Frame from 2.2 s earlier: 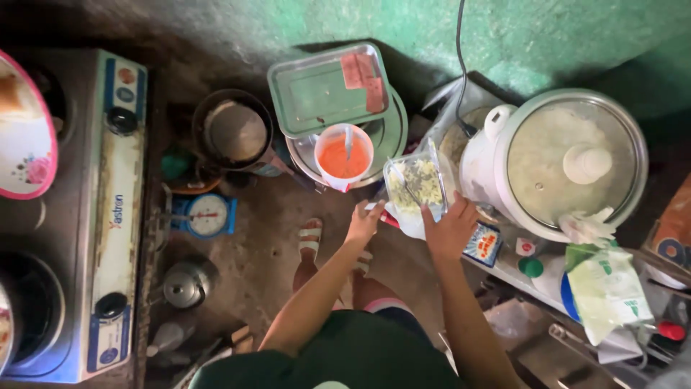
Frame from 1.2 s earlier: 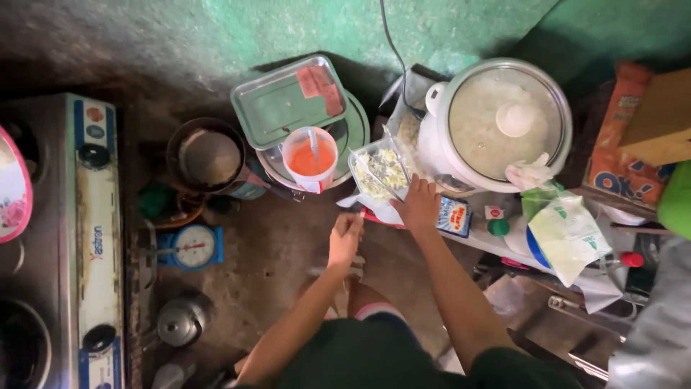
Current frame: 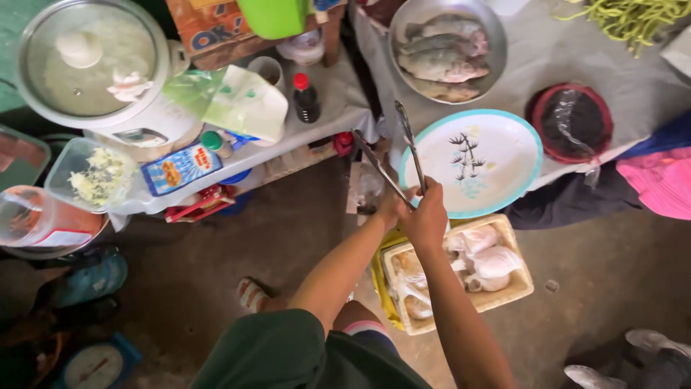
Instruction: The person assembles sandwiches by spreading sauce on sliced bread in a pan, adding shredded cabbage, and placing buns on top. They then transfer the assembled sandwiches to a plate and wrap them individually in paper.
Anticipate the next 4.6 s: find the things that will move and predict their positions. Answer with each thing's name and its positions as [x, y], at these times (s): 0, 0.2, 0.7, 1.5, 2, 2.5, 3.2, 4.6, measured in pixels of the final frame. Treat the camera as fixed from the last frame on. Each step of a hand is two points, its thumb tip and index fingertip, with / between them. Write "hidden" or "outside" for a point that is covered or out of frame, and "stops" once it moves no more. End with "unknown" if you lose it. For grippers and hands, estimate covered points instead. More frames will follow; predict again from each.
metal tongs: [397, 159] [396, 164] [170, 217] outside outside outside outside outside
blue-rimmed oval plate: [471, 163] [448, 172] [73, 351] outside outside outside outside outside
left hand: [411, 189]/[415, 192] [391, 183]/[393, 192] [159, 307]/[165, 288] outside outside outside outside outside
right hand: [397, 199]/[426, 178] [392, 200]/[419, 181] [167, 277]/[173, 236] outside outside outside outside outside

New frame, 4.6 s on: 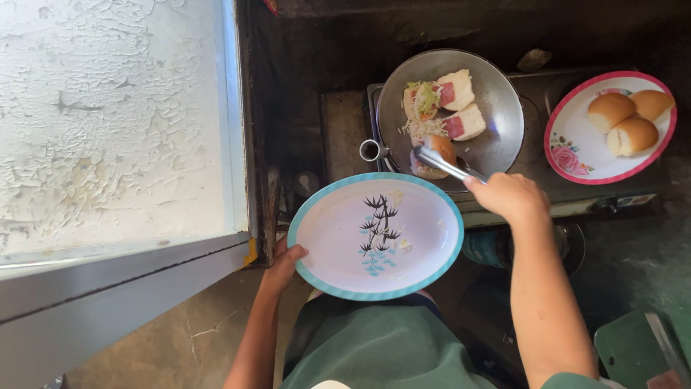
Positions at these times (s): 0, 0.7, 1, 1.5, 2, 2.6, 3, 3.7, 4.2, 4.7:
metal tongs: [449, 168] [452, 171] [473, 173] [514, 186] [529, 198] [575, 156] [497, 135] [476, 144] [448, 150] [466, 139]
blue-rimmed oval plate: [376, 236] [383, 235] [389, 233] [424, 212] [440, 197] [422, 215] [403, 235] stops
ham and cabbage bun sandwich: [432, 156] [436, 153] [450, 151] [470, 150] [481, 165] [462, 182] [442, 199] [447, 203] [449, 207] [454, 212]
ham and cabbage bun sandwich: [448, 128] [448, 128] [448, 128] [448, 128] [448, 128] [448, 128] [448, 128] [436, 127] [426, 130] [425, 130]
left hand: [302, 251]/[310, 234] [310, 250]/[314, 230] [315, 249]/[320, 230] [346, 233]/[353, 217] [365, 228]/[371, 212] [350, 246]/[356, 229] [333, 273]/[336, 248] [332, 266]/[335, 239] [330, 261]/[334, 236] [334, 260]/[337, 229]
right hand: [468, 179]/[492, 191] [464, 186]/[488, 187] [484, 188]/[508, 192] [535, 213]/[577, 210] [538, 224]/[581, 222] [597, 188]/[615, 188] [522, 149]/[539, 163] [484, 170]/[513, 164] [461, 174]/[484, 168] [475, 161]/[509, 158]

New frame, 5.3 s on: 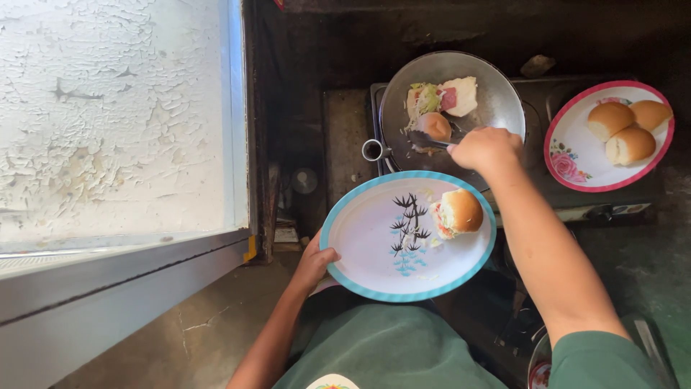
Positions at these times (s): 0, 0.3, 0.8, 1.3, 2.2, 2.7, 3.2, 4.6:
metal tongs: [441, 142] [442, 137] [454, 145] [451, 150] [520, 154] [489, 199] [499, 207] [471, 121]
blue-rimmed oval plate: [408, 237] [410, 232] [415, 230] [418, 230] [427, 218] [437, 205] [437, 206] [418, 222]
ham and cabbage bun sandwich: [458, 213] [460, 208] [466, 206] [469, 205] [476, 193] [489, 173] [486, 170] [459, 185]
ham and cabbage bun sandwich: [432, 130] [432, 129] [439, 133] [436, 135] [467, 129] [448, 181] [431, 176] [413, 194]
left hand: [337, 256]/[341, 224] [338, 252]/[343, 220] [344, 251]/[350, 221] [347, 252]/[353, 220] [356, 238]/[362, 209] [365, 231]/[370, 205] [364, 237]/[369, 212] [351, 262]/[350, 233]
right hand: [447, 147]/[476, 144] [451, 148]/[473, 147] [467, 155]/[491, 151] [463, 163]/[481, 159] [540, 174]/[579, 166] [507, 228]/[544, 207] [532, 235]/[571, 224] [488, 144]/[512, 134]

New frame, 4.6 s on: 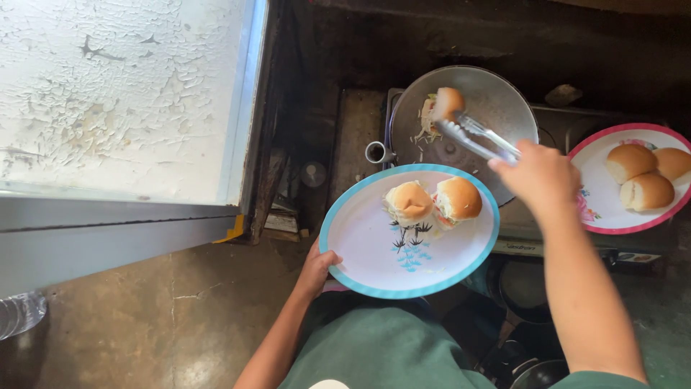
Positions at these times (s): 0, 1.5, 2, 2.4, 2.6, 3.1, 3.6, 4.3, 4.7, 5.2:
metal tongs: [479, 138] [468, 126] [553, 130] [498, 252] [482, 262] [528, 120] [456, 145] [521, 127] [466, 161] [452, 225]
blue-rimmed oval plate: [409, 231] [412, 230] [422, 225] [427, 224] [425, 228] [403, 240] [376, 256] [365, 259] [374, 249] [375, 244]
ham and cabbage bun sandwich: [457, 201] [461, 203] [472, 199] [479, 196] [477, 201] [450, 208] [418, 222] [410, 234] [422, 233] [422, 234]
ham and cabbage bun sandwich: [408, 202] [414, 203] [424, 196] [427, 195] [425, 200] [399, 213] [368, 229] [363, 234] [377, 226] [379, 220]
ham and cabbage bun sandwich: [442, 109] [453, 128] [494, 131] [457, 249] [456, 259] [429, 259] [399, 274] [385, 279] [391, 271] [390, 266]
left hand: [336, 258]/[341, 230] [340, 252]/[348, 219] [349, 245]/[358, 215] [349, 244]/[358, 219] [346, 251]/[353, 228] [328, 274]/[335, 248] [302, 292]/[306, 268] [291, 281]/[297, 265] [299, 258]/[307, 241] [301, 247]/[311, 231]
right hand: [492, 164]/[518, 159] [484, 129]/[509, 117] [583, 148]/[632, 127] [526, 279]/[560, 256] [510, 293]/[533, 270] [555, 144]/[585, 137] [485, 145]/[485, 133] [532, 147]/[543, 136] [496, 173]/[498, 167] [493, 239]/[483, 221]

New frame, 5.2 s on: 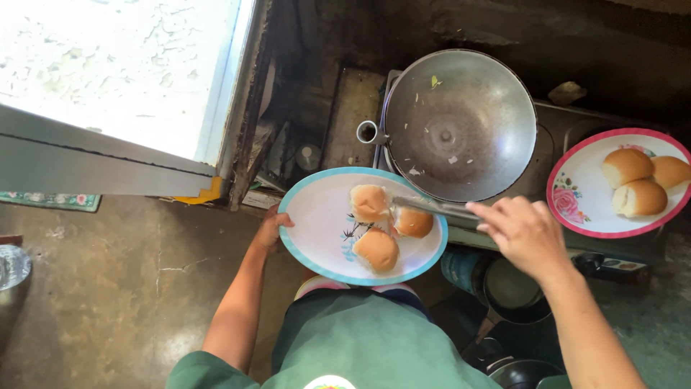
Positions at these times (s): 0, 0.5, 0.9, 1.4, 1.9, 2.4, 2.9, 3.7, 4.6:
metal tongs: [441, 210] [451, 177] [458, 159] [449, 126] [446, 124] [470, 121] [501, 155] [475, 147] [457, 314]
blue-rimmed oval plate: [363, 226] [359, 223] [360, 223] [362, 230] [366, 231] [368, 226] [370, 227] [366, 230] [371, 256]
ham and cabbage bun sandwich: [411, 220] [410, 215] [410, 215] [411, 221] [416, 223] [418, 218] [420, 220] [416, 219] [422, 275]
ham and cabbage bun sandwich: [369, 202] [367, 201] [368, 200] [368, 208] [373, 209] [375, 205] [377, 205] [373, 208] [390, 239]
ham and cabbage bun sandwich: [376, 250] [374, 247] [373, 246] [376, 254] [379, 255] [380, 250] [382, 252] [381, 253] [373, 284]
left hand: [288, 222]/[299, 207] [286, 220]/[297, 206] [286, 219]/[297, 204] [287, 226]/[299, 210] [292, 226]/[303, 208] [294, 220]/[306, 204] [296, 222]/[308, 206] [294, 230]/[304, 209] [309, 219]/[325, 211]
right hand: [480, 227]/[472, 207] [481, 195]/[480, 178] [493, 193]/[487, 173] [481, 133]/[484, 113] [474, 141]/[472, 123] [492, 145]/[493, 128] [523, 184]/[521, 168] [502, 167]/[502, 154] [475, 359]/[492, 333]

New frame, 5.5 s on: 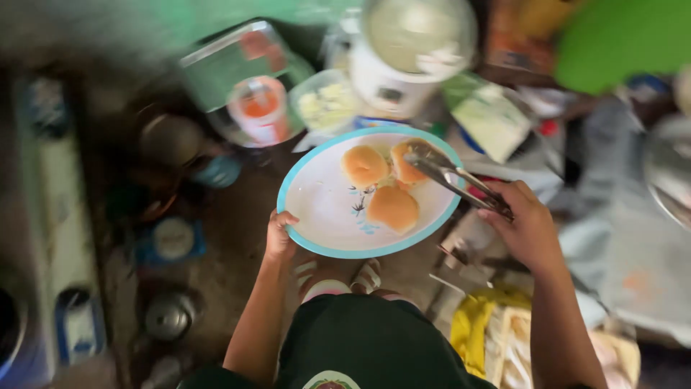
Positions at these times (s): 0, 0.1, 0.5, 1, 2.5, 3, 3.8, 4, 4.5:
metal tongs: [459, 180] [502, 191] [608, 256] [690, 322] [282, 70] [85, 72] outside outside outside
blue-rimmed oval plate: [370, 192] [403, 191] [522, 222] [629, 287] hidden hidden hidden hidden hidden
ham and cabbage bun sandwich: [412, 161] [450, 168] [575, 225] outside hidden hidden hidden hidden hidden
ham and cabbage bun sandwich: [365, 165] [403, 165] [538, 200] [639, 266] hidden hidden hidden hidden hidden
ham and cabbage bun sandwich: [392, 209] [424, 211] [534, 249] [640, 310] hidden hidden hidden hidden hidden
left hand: [292, 218]/[299, 204] [323, 206]/[333, 194] [448, 192]/[459, 175] [553, 262]/[560, 252] [231, 126]/[238, 118] [64, 167]/[67, 158] outside outside outside
right hand: [478, 213]/[486, 186] [517, 227]/[531, 201] [591, 293]/[620, 284] [659, 354]/[680, 350] [302, 97]/[305, 103] [124, 78]/[131, 83] [2, 66]/[28, 79] outside/[15, 67] outside

